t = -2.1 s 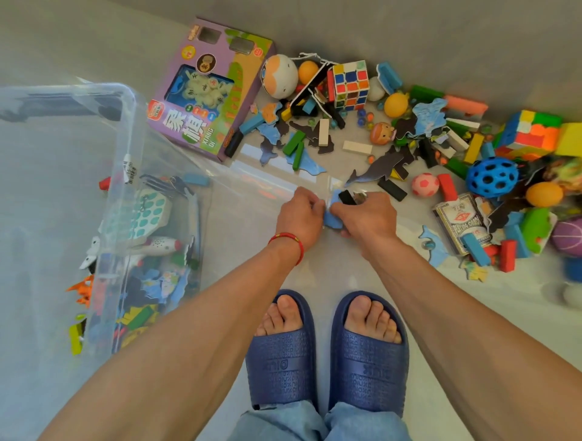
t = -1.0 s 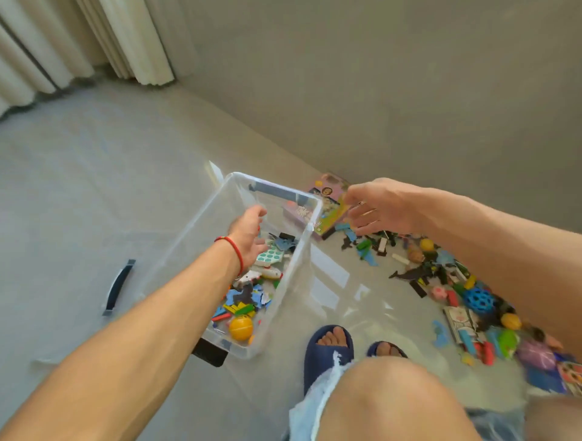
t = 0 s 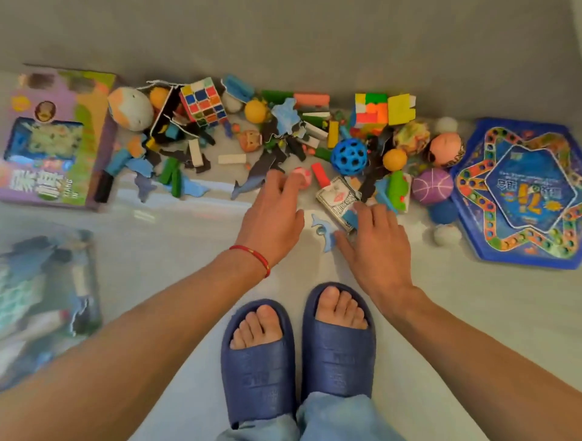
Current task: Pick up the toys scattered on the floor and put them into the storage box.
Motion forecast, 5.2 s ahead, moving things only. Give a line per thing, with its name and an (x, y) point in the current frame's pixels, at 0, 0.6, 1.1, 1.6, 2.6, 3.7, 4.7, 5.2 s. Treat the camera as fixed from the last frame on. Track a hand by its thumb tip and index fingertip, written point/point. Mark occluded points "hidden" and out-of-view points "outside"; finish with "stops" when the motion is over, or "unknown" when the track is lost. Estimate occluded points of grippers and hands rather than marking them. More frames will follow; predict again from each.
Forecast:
small pink soccer ball: (301, 177) (290, 191) (123, 373) (45, 432) outside stops
playing card box: (338, 199) (333, 201) (317, 277) outside hidden hidden hidden hidden
light blue block: (351, 218) hidden hidden outside hidden hidden hidden hidden
blue dolphin puzzle piece: (325, 233) (325, 233) (325, 233) (325, 233) (325, 233) (324, 236) (317, 260) (295, 261)
pair of red blocks: (376, 219) (376, 219) (376, 219) (376, 219) (376, 219) (371, 225) (425, 370) (425, 331)
left hand: (295, 212)/(302, 182) (295, 200)/(289, 179) (131, 378)/(127, 357) outside (282, 263)/(287, 253) (308, 230)/(311, 225) (315, 265)/(328, 258) (306, 239)/(304, 255)
right hand: (341, 234)/(360, 208) (341, 228)/(355, 192) (333, 271)/(327, 298) outside (392, 221)/(398, 227) (371, 229)/(366, 208) (414, 354)/(414, 353) (350, 250)/(359, 237)

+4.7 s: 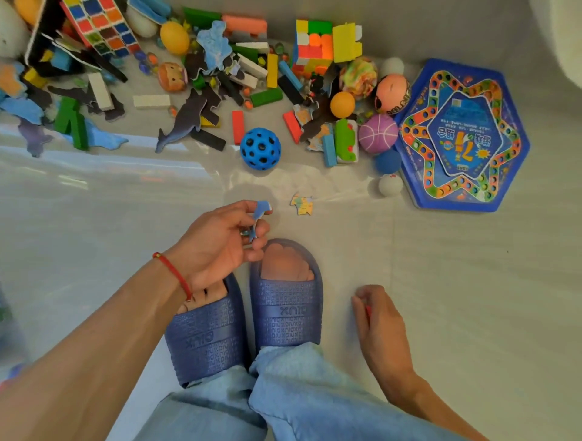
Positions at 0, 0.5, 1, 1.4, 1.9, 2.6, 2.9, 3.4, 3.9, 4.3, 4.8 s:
white ping-pong ball: (390, 185) (390, 185) (390, 185) (390, 185) (390, 185) (390, 185) (389, 184) (247, 218) outside outside outside
blue dolphin puzzle piece: (259, 216) (234, 219) (256, 215) (235, 191) (242, 205) (253, 227) (258, 234) (214, 262) hidden hidden hidden
small yellow puzzle piece: (302, 205) (301, 200) (329, 216) (351, 229) hidden hidden hidden hidden hidden hidden hidden
pair of red blocks: (367, 311) (368, 277) (369, 243) (370, 216) (386, 214) (410, 211) (390, 201) (284, 239) hidden hidden hidden
left hand: (258, 221)/(272, 213) (246, 194)/(244, 211) (272, 192)/(274, 205) (245, 186)/(245, 193) (254, 208)/(259, 215) (264, 202)/(266, 218) (268, 209)/(272, 225) (224, 213)/(253, 222) unknown
right hand: (358, 298)/(358, 297) (296, 203)/(306, 190) (310, 209)/(316, 219) (358, 210)/(351, 203) (284, 213)/(291, 202) (401, 193)/(397, 188) (379, 184)/(401, 168) (242, 258)/(220, 220) unknown

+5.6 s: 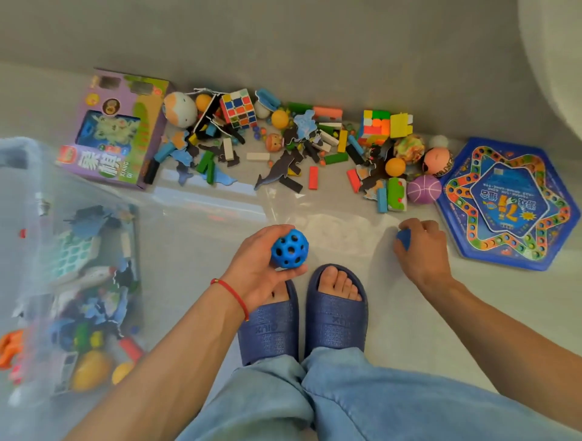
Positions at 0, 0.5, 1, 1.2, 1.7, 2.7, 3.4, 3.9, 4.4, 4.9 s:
blue ball with holes: (289, 249) (19, 306) (83, 245) (101, 228) stops
smooth blue ball: (405, 238) (140, 215) (44, 233) stops
dark whale puzzle piece: (277, 169) (277, 169) (277, 169) (277, 169) (279, 165) (285, 202) (299, 199) (311, 193) (230, 166) (242, 166)
red block: (314, 177) (314, 177) (314, 177) (314, 177) hidden hidden (328, 228) (333, 212) hidden hidden
black block: (291, 184) (291, 184) (291, 184) (291, 184) (287, 184) (319, 226) (331, 215) (342, 192) (340, 190) (338, 188)
yellow block: hidden hidden hidden hidden hidden (310, 215) (331, 203) (326, 157) (326, 177) (327, 194)
left hand: (294, 230)/(297, 233) outside outside (173, 225)/(179, 208) (273, 190)/(268, 181) (282, 213)/(280, 201) (294, 209)/(287, 200) (293, 213)/(293, 200) (223, 183)/(224, 169) (237, 173)/(227, 168)
right hand: (402, 245)/(406, 229) outside/(13, 267) (219, 133)/(215, 143) (314, 166)/(313, 168) (281, 187)/(303, 162) (313, 230)/(317, 211) (339, 217)/(315, 209) (333, 188)/(326, 198) (329, 181)/(338, 168) (322, 183)/(322, 182)

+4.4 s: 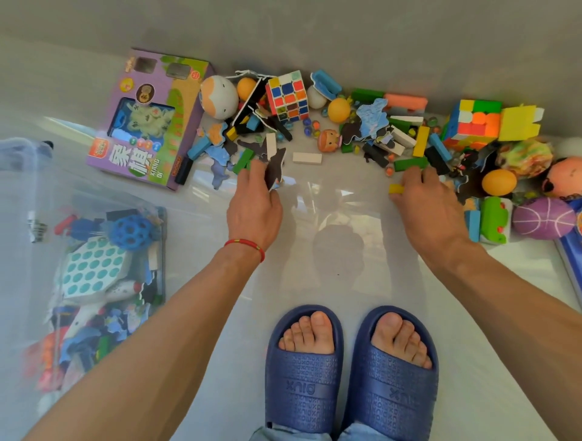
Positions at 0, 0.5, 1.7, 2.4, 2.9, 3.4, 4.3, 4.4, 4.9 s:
dark whale puzzle piece: (275, 169) (288, 168) outside hidden hidden hidden hidden hidden hidden
black block: (416, 211) (413, 207) outside hidden hidden hidden hidden hidden hidden
yellow block: (396, 189) (397, 214) outside hidden hidden hidden hidden hidden hidden
bunch of sea animal puzzle pieces: (217, 156) (217, 156) (217, 156) (217, 156) (217, 156) (234, 196) (259, 237) (261, 236) (260, 241)
light blue fish puzzle piece: (262, 180) (262, 180) (262, 180) (262, 180) (271, 187) (281, 194) (309, 212) (313, 214) (307, 208)
green block: hidden hidden hidden hidden hidden (275, 215) (286, 230) stops
green block: (243, 161) (243, 161) (243, 161) (243, 161) (243, 161) (243, 161) (243, 161) (243, 161) (314, 216)
left hand: (265, 191)/(267, 173) (283, 178)/(271, 171) outside (175, 250)/(173, 226) (229, 198)/(217, 173) (252, 220)/(244, 217) (281, 245)/(250, 215) (286, 243)/(244, 201) (280, 243)/(244, 207)
right hand: (399, 194)/(413, 178) (391, 199)/(390, 196) outside (294, 158)/(300, 158) (254, 196)/(231, 160) (308, 233)/(290, 208) (298, 190)/(291, 187) (324, 175)/(312, 179) (298, 223)/(321, 182)

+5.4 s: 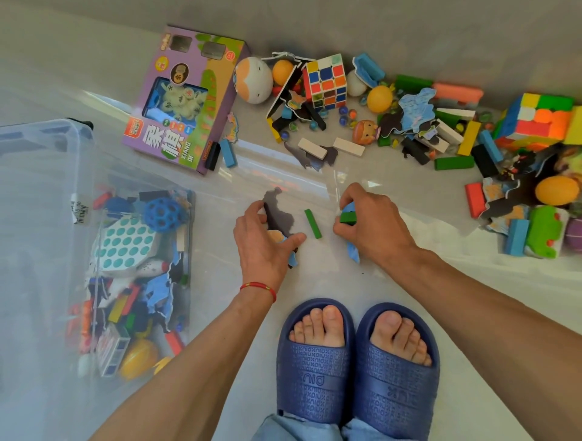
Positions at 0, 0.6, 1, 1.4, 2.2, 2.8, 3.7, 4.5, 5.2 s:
bunch of sea animal puzzle pieces: (280, 231) (273, 226) (220, 264) outside hidden hidden hidden hidden hidden
light blue fish puzzle piece: (351, 235) (351, 263) (343, 296) outside (74, 230) (134, 220) stops
green block: (313, 223) (306, 238) (296, 263) outside hidden hidden hidden hidden hidden
green block: (348, 217) (343, 226) (341, 203) outside hidden hidden hidden hidden hidden
light blue block: (227, 153) (227, 153) (227, 153) (227, 153) (227, 153) (237, 164) (284, 194) hidden hidden
black block: (213, 155) (213, 155) (213, 155) (213, 155) (213, 155) (224, 166) hidden hidden hidden
gray puzzle piece with white block: (312, 152) (312, 152) (312, 152) (312, 152) (312, 152) (321, 185) (342, 216) (383, 152) (352, 278)
cream block: (348, 146) (348, 146) (348, 146) (348, 146) (348, 146) (348, 146) (348, 146) (352, 148) (210, 265)
left hand: (305, 233)/(265, 201) (290, 224)/(268, 219) (199, 249)/(214, 244) outside (229, 209)/(223, 185) (246, 187)/(232, 169) (289, 208)/(273, 188) (343, 154)/(346, 131) (196, 296)/(195, 279)
right hand: (335, 221)/(346, 205) (332, 234)/(353, 232) (288, 249)/(316, 256) outside (347, 190)/(346, 166) (326, 222)/(324, 190) (368, 238)/(361, 216) (383, 152)/(389, 149) (323, 323)/(344, 323)

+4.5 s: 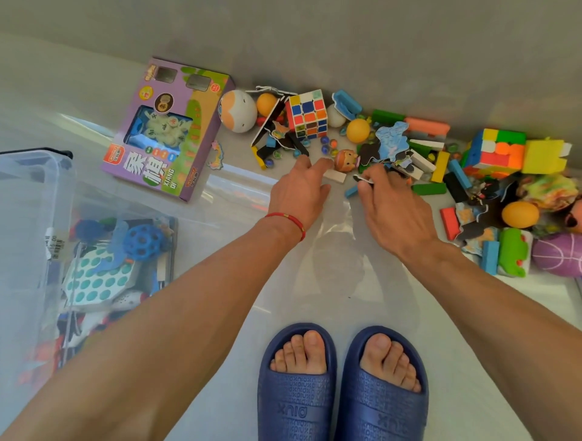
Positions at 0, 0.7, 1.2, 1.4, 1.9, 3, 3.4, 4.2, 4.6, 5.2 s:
gray puzzle piece with white block: (364, 179) (339, 314) outside hidden hidden hidden hidden hidden hidden hidden
cream block: (334, 175) (188, 305) hidden hidden hidden hidden hidden hidden hidden hidden
small doll head toy: (346, 161) (346, 161) (346, 161) (346, 161) (346, 161) hidden hidden hidden hidden outside
blue turtle-shaped puzzle piece: (392, 140) (392, 140) (392, 140) (392, 140) (392, 140) (426, 179) (441, 196) (398, 217) (396, 251) outside
left hand: (326, 181)/(328, 159) (180, 334)/(180, 314) outside outside (262, 261)/(285, 242) (342, 176)/(351, 154) (368, 176)/(359, 149) (370, 169)/(372, 157) (368, 238)/(369, 238) outside
right hand: (364, 180)/(369, 177) (315, 359)/(336, 356) unknown

